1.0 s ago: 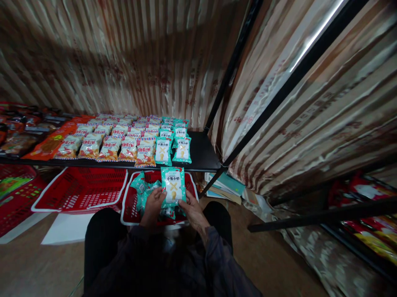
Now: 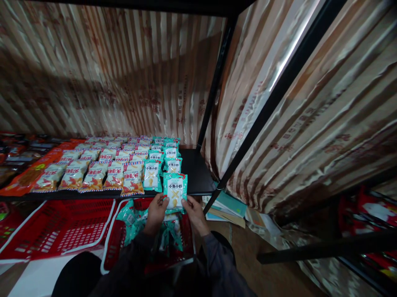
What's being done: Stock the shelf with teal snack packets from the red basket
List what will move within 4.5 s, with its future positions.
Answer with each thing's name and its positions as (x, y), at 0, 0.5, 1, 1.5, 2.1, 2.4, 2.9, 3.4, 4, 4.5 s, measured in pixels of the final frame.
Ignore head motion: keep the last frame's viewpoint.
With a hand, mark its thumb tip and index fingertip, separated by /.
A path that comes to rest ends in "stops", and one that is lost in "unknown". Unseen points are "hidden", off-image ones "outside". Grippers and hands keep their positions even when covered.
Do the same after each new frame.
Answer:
teal snack packet: (175, 192) (176, 177) (177, 175) (178, 174) (175, 171) (175, 171) (175, 172) (174, 172) stops
left hand: (171, 196)/(167, 195) (169, 183)/(167, 179) (170, 182)/(170, 178) (172, 181)/(171, 175) (170, 178)/(166, 170) (171, 179)/(163, 169) (172, 187)/(169, 174) (171, 198)/(172, 183) stops
right hand: (182, 200)/(179, 197) (181, 183)/(182, 180) (181, 179)/(183, 175) (179, 176)/(182, 176) (176, 173)/(179, 172) (177, 173)/(179, 173) (176, 173)/(178, 174) (175, 173)/(178, 173) (173, 174)/(177, 173) (172, 174)/(177, 167)

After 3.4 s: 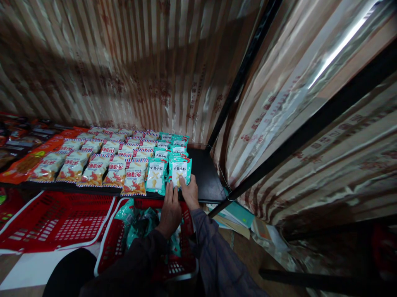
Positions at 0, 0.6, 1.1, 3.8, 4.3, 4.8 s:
teal snack packet: hidden hidden hidden (151, 235) (151, 235) (142, 226)

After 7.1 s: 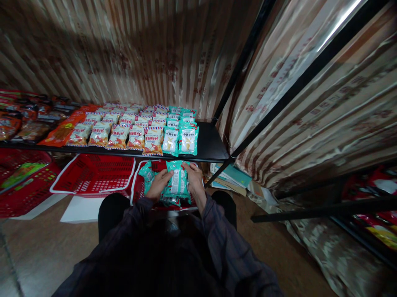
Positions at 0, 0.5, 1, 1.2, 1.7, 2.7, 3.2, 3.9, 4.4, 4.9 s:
teal snack packet: (177, 178) (177, 179) (171, 171) (170, 170) (173, 166) (172, 168) (171, 170) (171, 179) (166, 181) (170, 180)
left hand: (174, 171)/(175, 172) (177, 175)/(177, 173) (169, 167)/(168, 167) (169, 166)/(166, 167) (169, 167)/(169, 168) (171, 182)/(169, 179) (165, 161)/(164, 154) (164, 162)/(162, 165) unknown
right hand: (183, 163)/(183, 166) (183, 162)/(183, 164) (182, 171)/(180, 168) (179, 179)/(179, 176) (181, 179)/(183, 175) (182, 175)/(183, 171) (183, 178)/(183, 174) (187, 179)/(184, 177) (183, 193)/(176, 181) (185, 193)/(180, 183)

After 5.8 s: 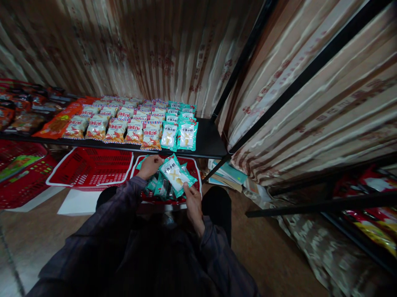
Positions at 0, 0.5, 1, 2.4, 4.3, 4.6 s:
teal snack packet: (176, 175) (174, 176) (168, 176) (178, 171) (186, 172) (198, 164)
left hand: (164, 160)/(162, 164) (169, 159)/(170, 162) (165, 156)/(165, 160) (169, 156)/(164, 160) (187, 177)/(181, 172) (199, 166)/(193, 163)
right hand: (185, 183)/(180, 185) (181, 186)/(178, 191) (182, 186)/(182, 183) (179, 187)/(182, 190) (190, 177)/(190, 172) (201, 168)/(204, 163)

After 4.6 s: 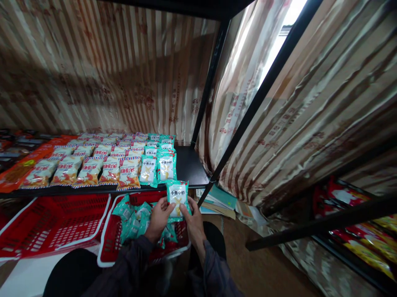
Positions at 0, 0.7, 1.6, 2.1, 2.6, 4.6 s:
teal snack packet: (177, 200) (193, 155) (185, 142) (182, 142) (181, 141) (180, 140)
left hand: (178, 204)/(173, 199) (191, 157)/(188, 155) (185, 144)/(182, 143) (183, 145)/(180, 146) (182, 146)/(179, 146) (186, 146)/(187, 142)
right hand: (181, 205)/(185, 197) (196, 157)/(197, 156) (188, 145)/(190, 143) (185, 145)/(186, 144) (184, 147)/(186, 143) (181, 149)/(182, 142)

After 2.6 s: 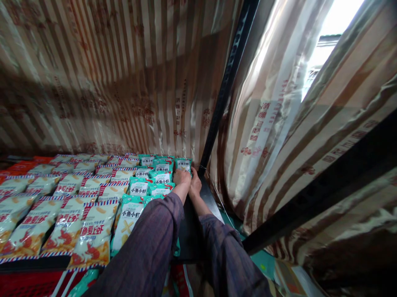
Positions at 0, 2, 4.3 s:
left hand: (186, 173)/(181, 172) (190, 177)/(192, 170) (167, 190)/(160, 178)

